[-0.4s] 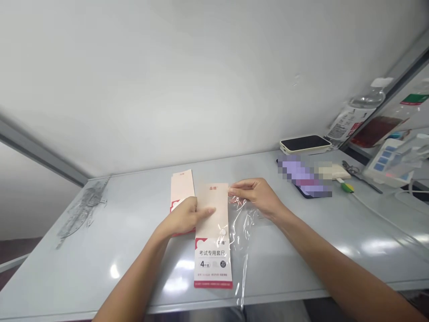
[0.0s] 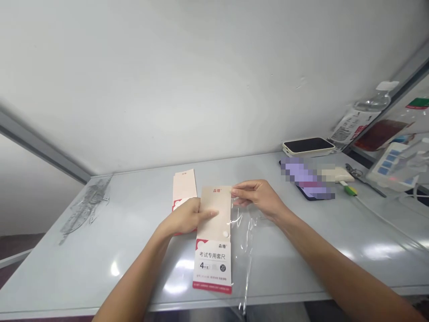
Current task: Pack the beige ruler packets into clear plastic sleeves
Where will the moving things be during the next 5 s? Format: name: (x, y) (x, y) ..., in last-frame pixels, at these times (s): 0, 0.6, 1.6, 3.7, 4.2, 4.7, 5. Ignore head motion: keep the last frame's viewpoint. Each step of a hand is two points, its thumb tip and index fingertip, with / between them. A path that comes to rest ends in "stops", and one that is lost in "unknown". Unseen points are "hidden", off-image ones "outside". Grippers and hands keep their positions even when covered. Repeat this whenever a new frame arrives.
beige ruler packet: (214, 237) (213, 242) (211, 236) (213, 246) (214, 248) (213, 245) (216, 246)
clear plastic sleeve: (239, 241) (239, 245) (235, 243) (235, 250) stops
left hand: (218, 212)/(208, 224) (217, 215)/(208, 227) (217, 199)/(219, 198) unknown
right hand: (233, 192)/(230, 193) (232, 193)/(229, 195) (233, 193)/(229, 194) (229, 201)/(228, 202) (229, 202)/(229, 204) (229, 200)/(228, 202) (229, 200)/(229, 201)

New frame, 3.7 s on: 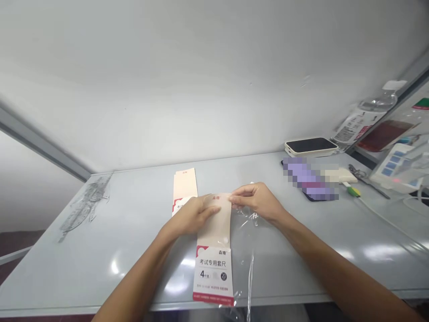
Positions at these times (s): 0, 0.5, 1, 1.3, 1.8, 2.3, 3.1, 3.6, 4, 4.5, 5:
beige ruler packet: (214, 246) (215, 248) (214, 245) (217, 247) (220, 219) (222, 226) (234, 237) (228, 227) (224, 212) (231, 205) (230, 209)
clear plastic sleeve: (237, 250) (237, 251) (237, 251) (239, 251) (241, 212) (242, 216) (246, 230) (245, 221) (232, 209) (236, 204) (231, 207)
right hand: (231, 201)/(230, 202) (231, 202)/(231, 204) (231, 200)/(229, 202) (231, 199)/(230, 201) (226, 202)/(230, 194) (225, 200)/(227, 195) (230, 212)/(223, 201) (227, 203)/(227, 193) (227, 200)/(224, 193) (232, 193)/(229, 188) (226, 198)/(226, 195)

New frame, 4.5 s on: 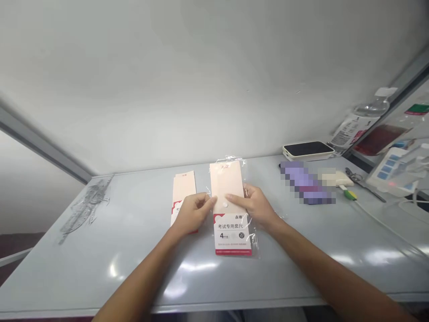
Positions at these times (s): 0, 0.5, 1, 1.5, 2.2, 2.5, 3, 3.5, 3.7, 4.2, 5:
beige ruler packet: (229, 207) (228, 212) (230, 207) (229, 210) (230, 215) (230, 215) (220, 207) (219, 214) stops
clear plastic sleeve: (234, 207) (229, 210) (231, 205) (229, 209) (230, 214) (230, 214) (221, 207) (219, 214) stops
beige ruler packet: (183, 192) (183, 192) (183, 192) (183, 192) (183, 192) (183, 192) (183, 192) (183, 192) (189, 191) (190, 189) (217, 186)
clear plastic sleeve: hidden (267, 209) (267, 209) (267, 209) (267, 209) (267, 209) (267, 209) (267, 209) (267, 209) (258, 211) (225, 192)
left hand: (216, 200)/(208, 214) (216, 203)/(208, 218) (217, 202)/(212, 216) (221, 206)/(220, 218) (224, 209)/(226, 220) (223, 207)/(227, 220) (216, 202)/(205, 217) (203, 203)/(187, 201) (199, 203)/(190, 199) (196, 197)/(187, 183) (213, 197)/(222, 188)
right hand: (229, 196)/(227, 191) (224, 201)/(224, 197) (224, 202)/(226, 194) (224, 202)/(224, 196) (228, 196)/(224, 194) (229, 196)/(225, 192) (228, 198)/(228, 188) (241, 197)/(250, 187) (243, 198)/(248, 188) (254, 193)/(252, 196) (233, 200)/(226, 196)

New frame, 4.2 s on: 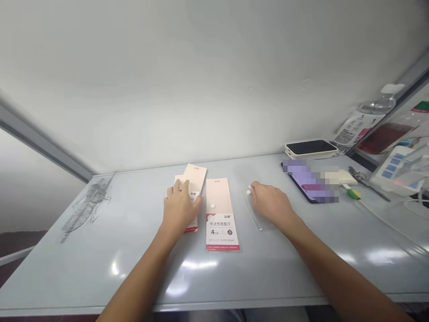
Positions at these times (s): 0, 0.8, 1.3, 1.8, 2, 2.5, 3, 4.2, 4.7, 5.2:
beige ruler packet: (192, 188) (225, 182) (222, 183) (212, 175) (201, 169) (238, 187) (217, 177) hidden (208, 164) (231, 167)
clear plastic sleeve: (261, 210) (229, 190) (236, 187) (251, 179) (266, 173) (255, 213) (241, 200) (237, 191) (245, 191) (247, 194)
left hand: (197, 195)/(189, 182) (215, 196)/(224, 186) (202, 194)/(216, 191) (199, 185)/(202, 195) (188, 183)/(186, 197) (218, 198)/(222, 194) (208, 189)/(207, 184) unknown
right hand: (256, 192)/(254, 195) (235, 199)/(228, 195) (224, 204)/(216, 201) (239, 186)/(244, 171) (250, 176)/(253, 168) (229, 197)/(231, 198) (225, 201)/(223, 202) (225, 201)/(224, 204) (229, 194)/(229, 197) (227, 202)/(225, 197)

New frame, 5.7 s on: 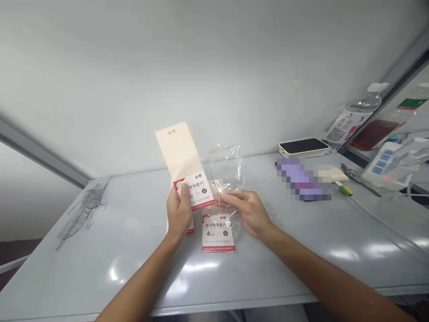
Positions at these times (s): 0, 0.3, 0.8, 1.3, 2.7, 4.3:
beige ruler packet: (185, 167) (180, 169) (220, 189) (211, 200) (224, 203) (222, 199)
clear plastic sleeve: (226, 188) (227, 186) (245, 181) (232, 184) (231, 198) (223, 197)
left hand: (188, 186)/(192, 185) (186, 188)/(191, 184) (221, 205)/(224, 210) (207, 194)/(212, 200) (213, 202)/(211, 210) (211, 200)/(209, 213)
right hand: (224, 197)/(218, 197) (223, 195)/(214, 194) (234, 183)/(231, 183) (225, 195)/(221, 193) (228, 188)/(225, 190) unknown

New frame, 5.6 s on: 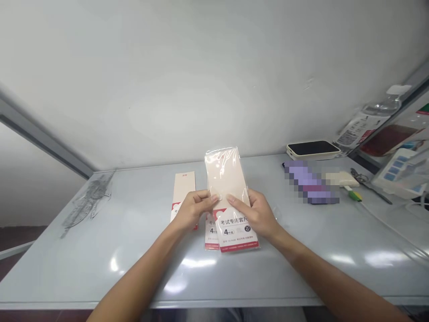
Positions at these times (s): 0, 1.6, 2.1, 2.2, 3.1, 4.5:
beige ruler packet: (230, 199) (227, 202) (225, 204) (226, 211) (220, 211) (220, 211)
clear plastic sleeve: (231, 199) (228, 200) (225, 203) (227, 211) (221, 212) (221, 212)
beige ruler packet: (183, 194) (183, 194) (183, 194) (183, 194) (188, 192) (186, 210)
clear plastic sleeve: (273, 210) (273, 210) (273, 210) (273, 210) (256, 208) (273, 223)
left hand: (218, 198)/(219, 208) (220, 200)/(221, 209) (218, 200)/(209, 214) (217, 203)/(207, 216) (197, 204)/(189, 193) (196, 199)/(182, 179)
right hand: (230, 198)/(229, 203) (228, 203)/(227, 207) (226, 203)/(227, 201) (227, 207)/(228, 201) (242, 201)/(245, 189) (254, 186)/(251, 183)

